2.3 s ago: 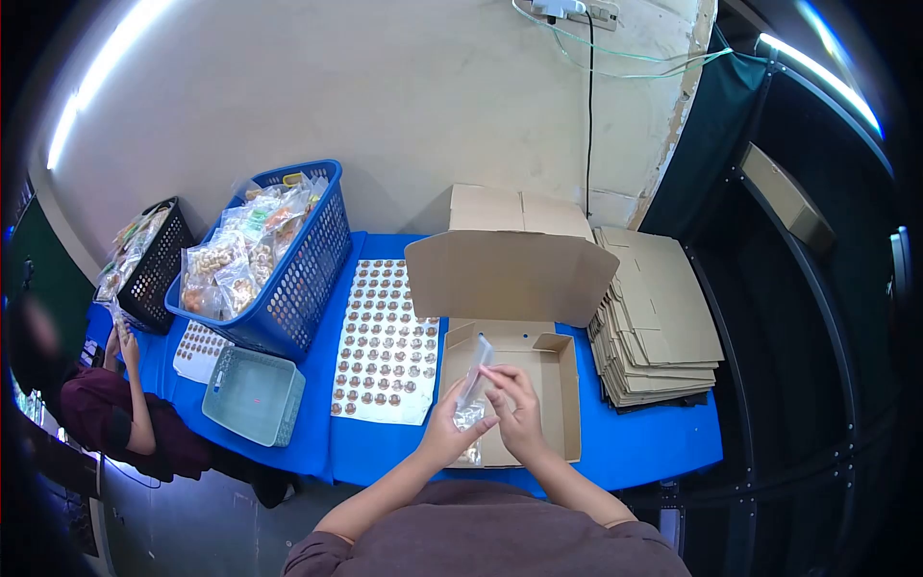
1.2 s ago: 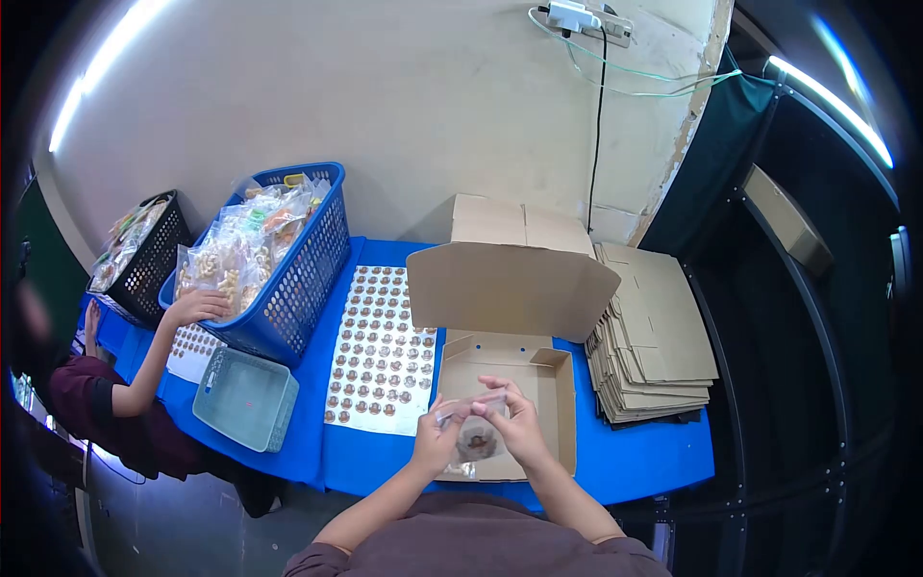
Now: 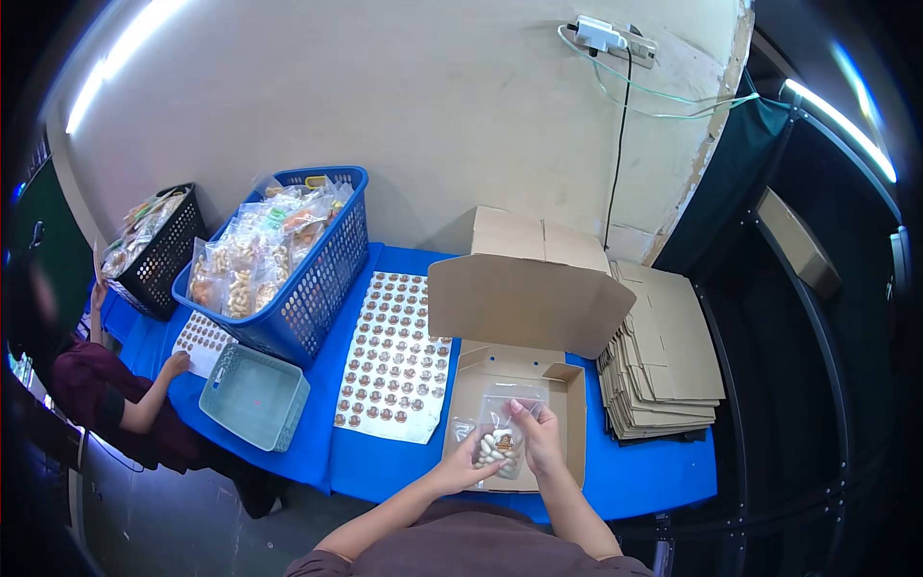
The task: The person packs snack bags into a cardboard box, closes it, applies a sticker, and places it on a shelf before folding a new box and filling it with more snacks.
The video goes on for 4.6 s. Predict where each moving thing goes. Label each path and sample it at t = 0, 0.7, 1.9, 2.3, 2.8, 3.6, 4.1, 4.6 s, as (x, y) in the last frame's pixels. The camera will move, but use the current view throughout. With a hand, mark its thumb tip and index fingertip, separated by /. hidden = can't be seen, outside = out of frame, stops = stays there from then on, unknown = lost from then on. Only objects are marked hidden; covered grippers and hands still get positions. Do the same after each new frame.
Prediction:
clear bag of white snacks: (503, 430) (486, 411) (482, 440) (494, 436) (489, 426) (485, 450) (525, 455) (503, 453)
left hand: (503, 465)/(499, 429) (463, 420)/(466, 395) (466, 430)/(476, 426) (492, 456)/(497, 425) (472, 434)/(478, 421) (464, 431)/(468, 425) (274, 367)/(264, 349) (216, 276)/(219, 266)
right hand: (516, 406)/(512, 401) (500, 416)/(492, 403) (488, 421)/(487, 409) (544, 409)/(520, 396) (495, 435)/(492, 410) (498, 432)/(482, 434) (528, 445)/(545, 440) (512, 453)/(527, 444)

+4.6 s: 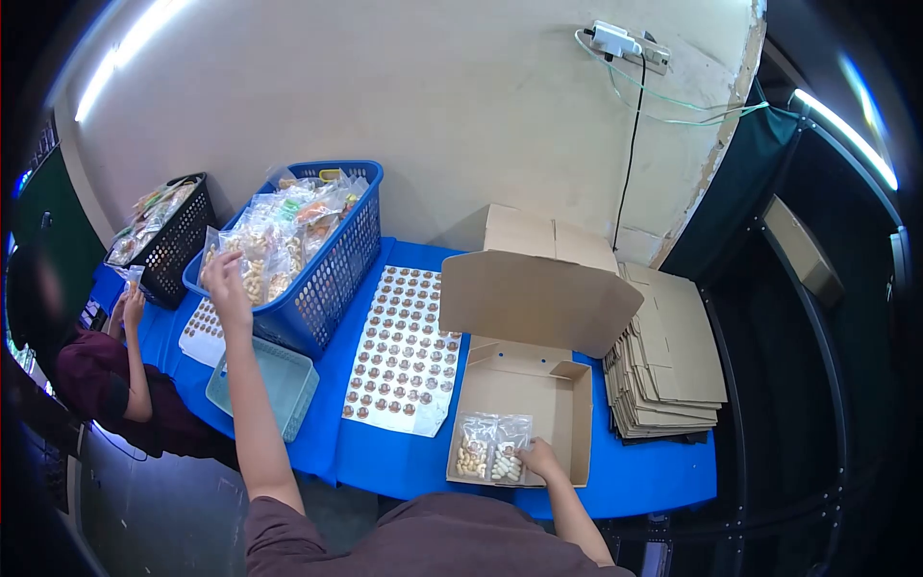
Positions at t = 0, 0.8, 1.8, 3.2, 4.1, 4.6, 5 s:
clear bag of white snacks: (509, 449) (499, 449) (499, 450) (499, 450) (509, 452) (458, 443) hidden
clear bag of pale yellow snacks: (254, 274) (257, 271) (262, 254) (241, 257) (290, 249) (298, 261) (298, 261)
left hand: (232, 264)/(235, 254) (290, 294)/(280, 286) (275, 268)/(262, 253) (231, 258)/(204, 280) (223, 233)/(248, 236) (265, 250)/(271, 250) (212, 236)/(210, 228)
right hand: (518, 448)/(532, 440) (512, 455)/(521, 467) (514, 453)/(517, 465) (511, 453)/(518, 464) (523, 458)/(520, 461) (444, 380)/(448, 370) (258, 287)/(256, 279)

